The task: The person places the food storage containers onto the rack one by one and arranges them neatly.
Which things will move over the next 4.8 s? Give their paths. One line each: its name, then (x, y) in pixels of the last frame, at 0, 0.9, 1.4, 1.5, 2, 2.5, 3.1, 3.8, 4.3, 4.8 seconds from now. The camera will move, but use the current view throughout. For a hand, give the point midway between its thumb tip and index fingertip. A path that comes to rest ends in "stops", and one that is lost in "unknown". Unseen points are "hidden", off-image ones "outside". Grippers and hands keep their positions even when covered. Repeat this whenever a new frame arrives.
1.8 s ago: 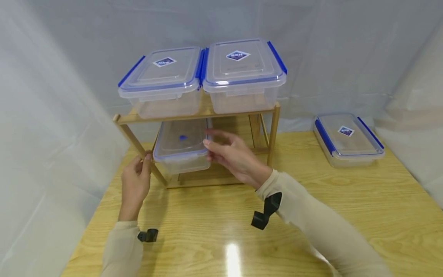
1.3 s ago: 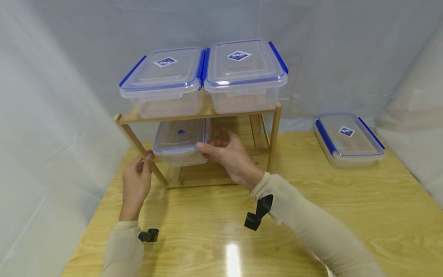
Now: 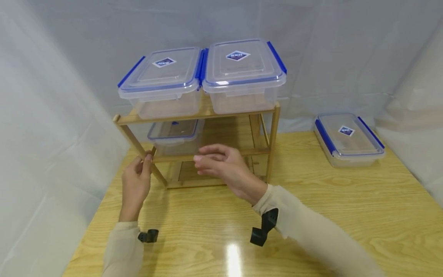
clear food container with blue side latches: (348, 139) (348, 139) (348, 139) (348, 139) (348, 139) (348, 139) (348, 139) (345, 140) (340, 142) (332, 145)
right hand: (193, 155) (260, 175) (295, 166) (300, 164) (327, 151) (350, 143) (364, 139) (356, 137) (350, 142) (341, 147)

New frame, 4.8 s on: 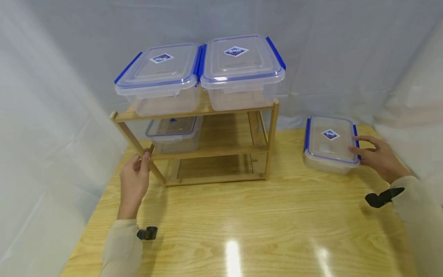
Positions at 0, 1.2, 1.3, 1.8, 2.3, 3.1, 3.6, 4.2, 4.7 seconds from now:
clear food container with blue side latches: (331, 142) (332, 148) (333, 149) (335, 154) (332, 163) (323, 185) (297, 199) (259, 199) (246, 176)
right hand: (340, 144) (345, 151) (347, 153) (351, 160) (349, 167) (349, 181) (325, 188) (286, 187) (270, 171)

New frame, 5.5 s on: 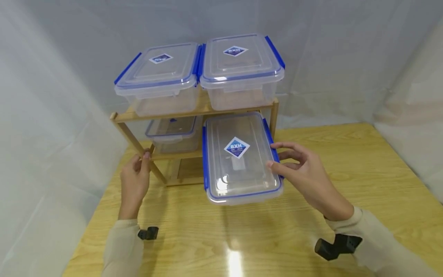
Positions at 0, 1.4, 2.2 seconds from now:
clear food container with blue side latches: (240, 157) (236, 143) (235, 138)
right hand: (262, 155) (256, 148) (261, 153)

